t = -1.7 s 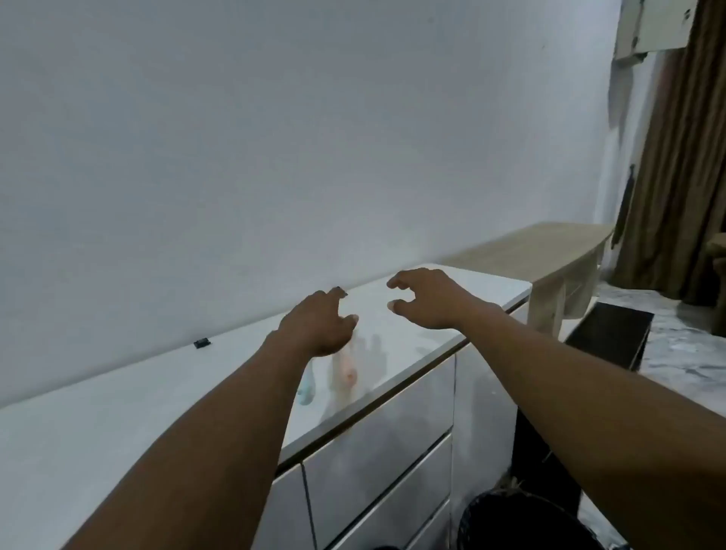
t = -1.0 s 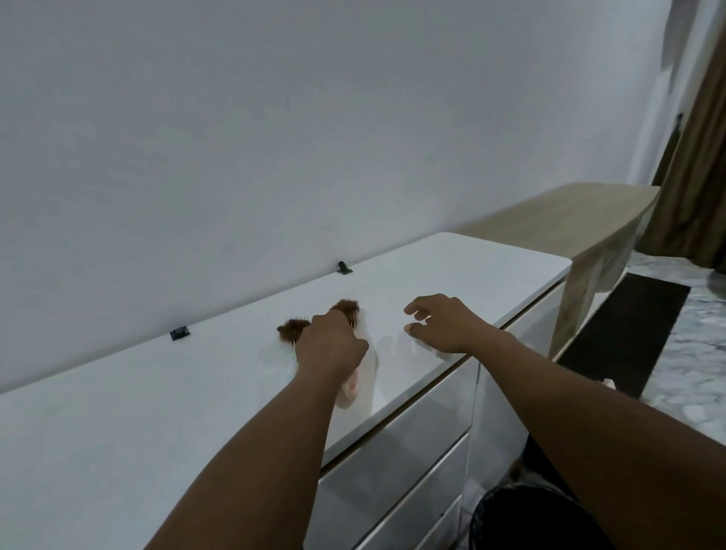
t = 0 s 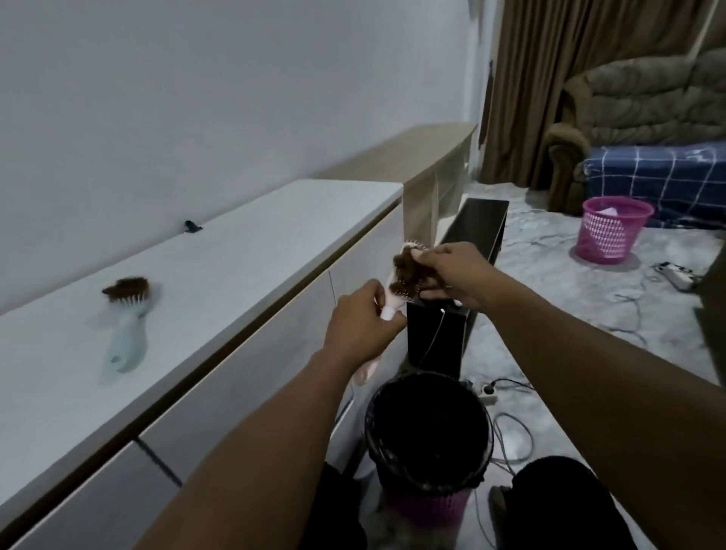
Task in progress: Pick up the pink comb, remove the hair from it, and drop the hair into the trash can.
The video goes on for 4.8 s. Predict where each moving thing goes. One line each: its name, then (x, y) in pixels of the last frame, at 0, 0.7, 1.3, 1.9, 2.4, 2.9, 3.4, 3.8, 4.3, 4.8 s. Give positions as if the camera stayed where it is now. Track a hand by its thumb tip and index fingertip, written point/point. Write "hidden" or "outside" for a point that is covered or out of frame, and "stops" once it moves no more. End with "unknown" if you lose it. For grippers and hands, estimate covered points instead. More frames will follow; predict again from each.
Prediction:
pink comb: (388, 311) (407, 431) (415, 434) (419, 419) (414, 418) (413, 414) (415, 412) (414, 415) (415, 414) (406, 411)
brown hair clump: (410, 272) (423, 407) (425, 412) (429, 400) (427, 398) (430, 397) (440, 390) (436, 386) (439, 391) (440, 401)
left hand: (404, 314)/(386, 309) (417, 424)/(414, 436) (423, 424)/(418, 432) (428, 410)/(420, 419) (422, 409)/(417, 420) (422, 406)/(416, 415) (423, 406)/(419, 414) (420, 413)/(419, 418) (422, 413)/(417, 416) (414, 407)/(408, 411)
right hand: (414, 255)/(416, 261) (435, 407)/(437, 409) (428, 406)/(429, 411) (429, 391)/(431, 390) (424, 386)/(429, 389) (436, 389)/(432, 389) (434, 391)/(434, 390) (421, 388)/(432, 379) (430, 391)/(433, 395) (437, 397)/(442, 395)

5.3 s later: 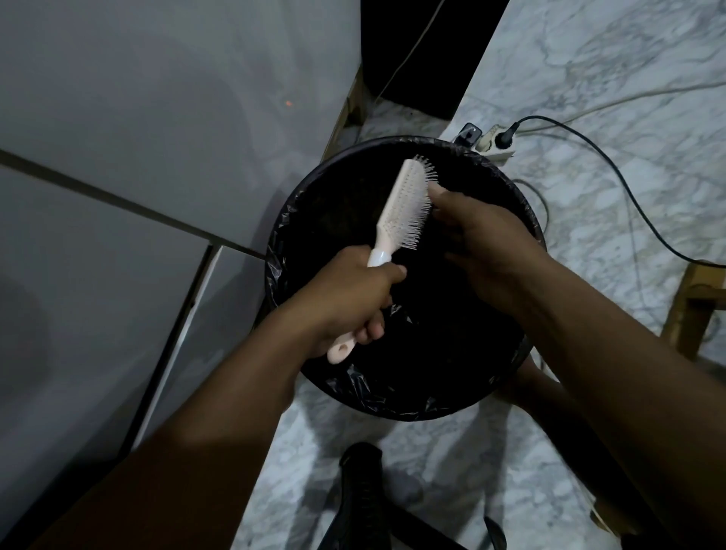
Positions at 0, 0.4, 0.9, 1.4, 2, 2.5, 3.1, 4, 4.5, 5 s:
pink comb: (379, 259) (394, 258) (389, 259) (391, 275) (369, 274) (379, 282) (367, 267) (365, 285) (342, 271) hidden
left hand: (398, 266)/(393, 277) (413, 274)/(419, 279) (411, 282)/(399, 286) (408, 298)/(393, 304) (382, 295)/(375, 301) (403, 297)/(376, 304) (386, 285)/(381, 288) (368, 304)/(362, 312) (366, 299)/(329, 283) unknown
right hand: (425, 190)/(415, 203) (437, 179)/(412, 203) (408, 211)/(427, 170) (458, 190)/(445, 213) (406, 215)/(411, 205) (450, 198)/(446, 224) (379, 252)/(410, 201) (468, 233)/(455, 265) (448, 284)/(462, 235) unknown

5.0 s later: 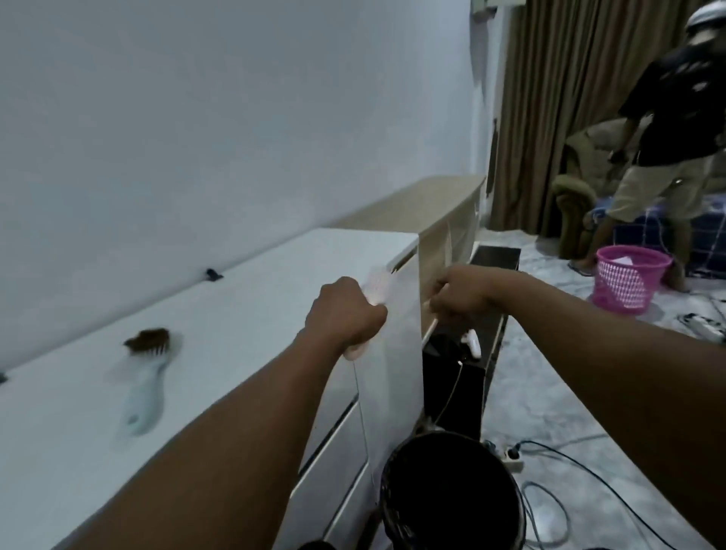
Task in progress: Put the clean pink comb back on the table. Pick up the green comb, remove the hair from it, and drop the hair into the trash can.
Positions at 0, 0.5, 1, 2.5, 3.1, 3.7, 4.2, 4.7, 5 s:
pink comb: (368, 306) (235, 263) (213, 321) (215, 340) (215, 340) hidden hidden hidden hidden
green comb: (149, 380) hidden hidden (272, 279) (414, 426) (433, 496) (434, 486) (437, 487) (433, 483)
brown hair clump: (147, 340) (147, 340) (147, 340) (289, 232) (424, 393) (445, 475) (445, 466) (452, 472) (454, 472)
left hand: (379, 308)/(358, 307) (240, 263)/(216, 264) (215, 323)/(198, 320) (293, 276)/(272, 281) (426, 429)/(418, 434) (434, 494)/(427, 503) (440, 482)/(432, 488) (445, 485)/(437, 488) (439, 483)/(432, 484)
right hand: (427, 308)/(434, 312) (296, 247)/(307, 235) (243, 306)/(254, 292) (316, 263)/(321, 261) (433, 391)/(440, 392) (443, 475)/(448, 484) (455, 467)/(458, 473) (452, 462)/(455, 467) (463, 461)/(463, 466)

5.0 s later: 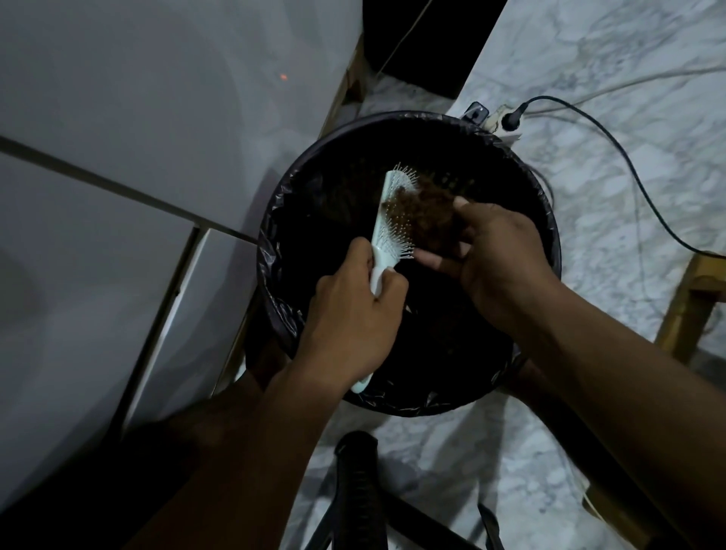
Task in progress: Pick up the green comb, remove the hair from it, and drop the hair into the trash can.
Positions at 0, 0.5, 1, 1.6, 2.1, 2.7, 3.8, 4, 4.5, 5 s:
green comb: (379, 276) (378, 273) (381, 273) (376, 274) (384, 277) (353, 256) (375, 262) (377, 260) (394, 274) (349, 251)
brown hair clump: (424, 215) (434, 216) (441, 220) (442, 215) (453, 197) (465, 218) hidden hidden hidden hidden
left hand: (393, 267)/(377, 286) (393, 262)/(377, 284) (395, 265)/(379, 284) (392, 263)/(377, 281) (399, 265)/(384, 282) (365, 245)/(351, 261) (392, 251)/(374, 273) (393, 249)/(375, 272) (415, 264)/(389, 287) (365, 233)/(346, 257)
right hand: (454, 200)/(452, 214) (450, 202)/(432, 212) (448, 205)/(441, 200) (420, 204)/(418, 197) (414, 208)/(421, 201) (429, 231)/(440, 233) (491, 203)/(480, 211) (502, 168)/(463, 205) (477, 154)/(437, 200) (467, 215)/(469, 235)

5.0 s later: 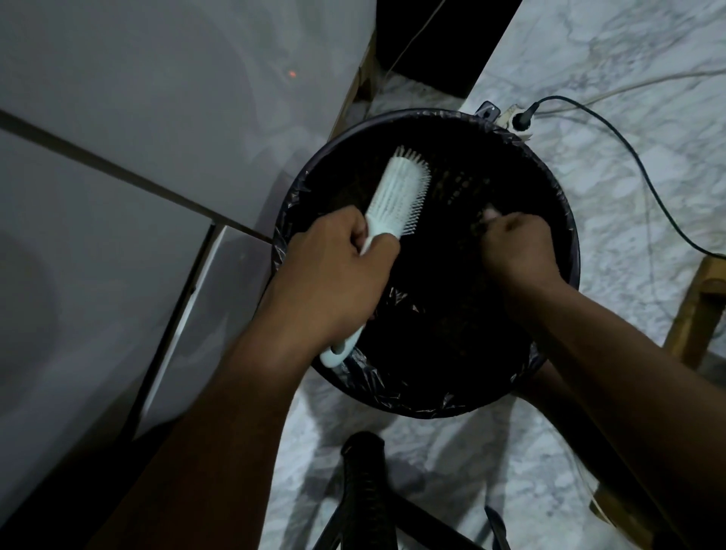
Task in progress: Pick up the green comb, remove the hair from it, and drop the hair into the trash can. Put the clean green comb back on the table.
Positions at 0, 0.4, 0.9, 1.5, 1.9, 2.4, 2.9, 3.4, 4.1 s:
green comb: (370, 249) (395, 285) (389, 285) (364, 336) hidden hidden hidden hidden hidden
left hand: (386, 231)/(366, 256) (411, 270)/(388, 291) (409, 269)/(384, 289) (385, 313)/(355, 348) unknown
right hand: (484, 215)/(487, 235) (417, 221)/(428, 213) (501, 202)/(488, 234) (456, 279)/(463, 239) unknown

